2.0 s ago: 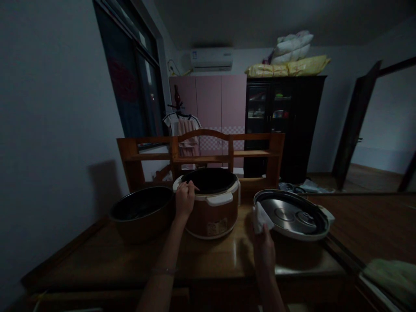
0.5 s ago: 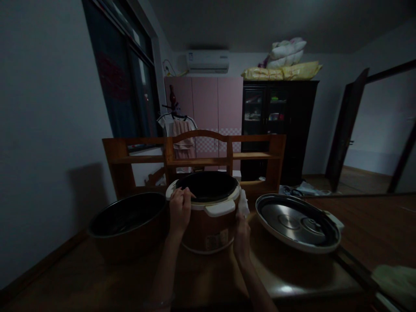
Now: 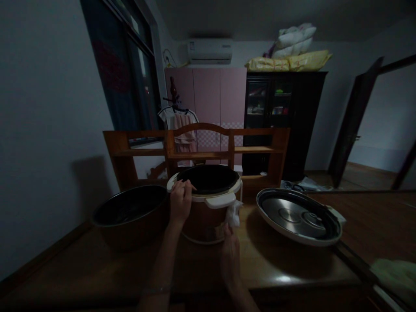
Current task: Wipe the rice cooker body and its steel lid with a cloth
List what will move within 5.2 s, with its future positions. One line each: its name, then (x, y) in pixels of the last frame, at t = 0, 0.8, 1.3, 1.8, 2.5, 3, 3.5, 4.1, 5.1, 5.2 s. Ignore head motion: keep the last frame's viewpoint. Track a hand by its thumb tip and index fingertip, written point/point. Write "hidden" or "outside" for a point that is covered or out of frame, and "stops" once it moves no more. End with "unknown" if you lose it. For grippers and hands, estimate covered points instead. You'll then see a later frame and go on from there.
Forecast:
white cloth: (234, 213) (211, 220) (235, 222) (231, 229) (229, 220) (229, 222) stops
right hand: (229, 224)/(225, 213) (196, 239)/(207, 215) (217, 235)/(232, 218) (212, 242)/(225, 226) (215, 228)/(231, 213) (213, 237)/(229, 220) (219, 236)/(233, 217) (219, 234)/(233, 216) (214, 244)/(228, 225) (215, 241)/(230, 222)

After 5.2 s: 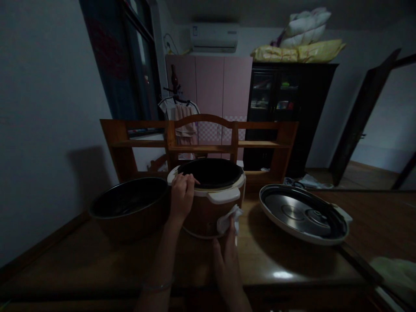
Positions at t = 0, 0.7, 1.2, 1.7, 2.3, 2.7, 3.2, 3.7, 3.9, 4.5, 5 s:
white cloth: (229, 219) (231, 216) (227, 216) (225, 220) (224, 225) (226, 227) (227, 215) (237, 223) (243, 206) (242, 213) (242, 219)
right hand: (218, 237)/(233, 218) (220, 230)/(235, 212) (215, 234)/(231, 214) (210, 243)/(226, 221) (211, 248)/(226, 223) (215, 248)/(229, 227) (215, 233)/(229, 209) (224, 237)/(234, 218) (231, 216)/(239, 200) unknown

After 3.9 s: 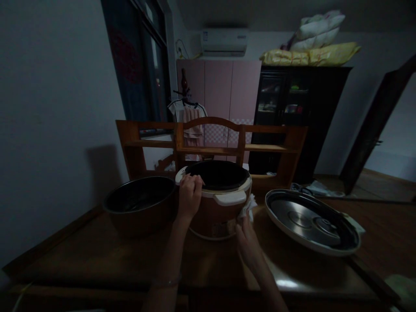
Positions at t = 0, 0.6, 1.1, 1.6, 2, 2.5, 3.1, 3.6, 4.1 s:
white cloth: (248, 209) (247, 216) (247, 223) (243, 213) (212, 216) (206, 229) (243, 216) (253, 194) (250, 212)

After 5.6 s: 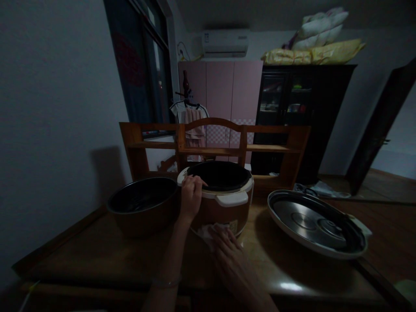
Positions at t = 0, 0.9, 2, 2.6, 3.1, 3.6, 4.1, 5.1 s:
white cloth: (211, 233) (211, 221) (240, 217) (246, 209) (247, 207) (248, 206) (249, 206) (252, 196)
right hand: (219, 254)/(206, 238) (215, 239)/(207, 222) (232, 230)/(240, 206) (235, 228)/(245, 204) (238, 225)/(244, 204) (238, 224)/(246, 203) (239, 223)/(246, 202) (250, 208)/(252, 190)

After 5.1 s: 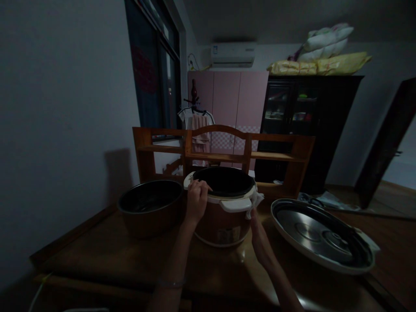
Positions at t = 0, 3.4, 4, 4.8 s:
white cloth: (255, 203) hidden hidden (240, 227)

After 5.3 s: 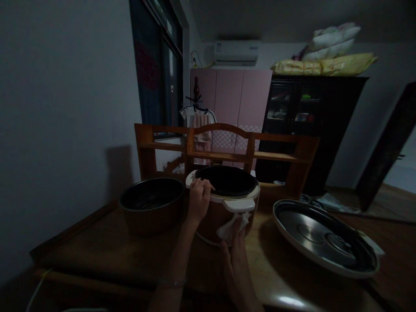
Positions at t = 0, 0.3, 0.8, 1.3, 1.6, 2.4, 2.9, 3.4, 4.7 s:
white cloth: (233, 227) (240, 221) (247, 222) (244, 224) (243, 225) (235, 227) (228, 226) (216, 226) (227, 243)
right hand: (225, 242)/(240, 221) (234, 231)/(248, 214) (239, 232)/(251, 218) unknown

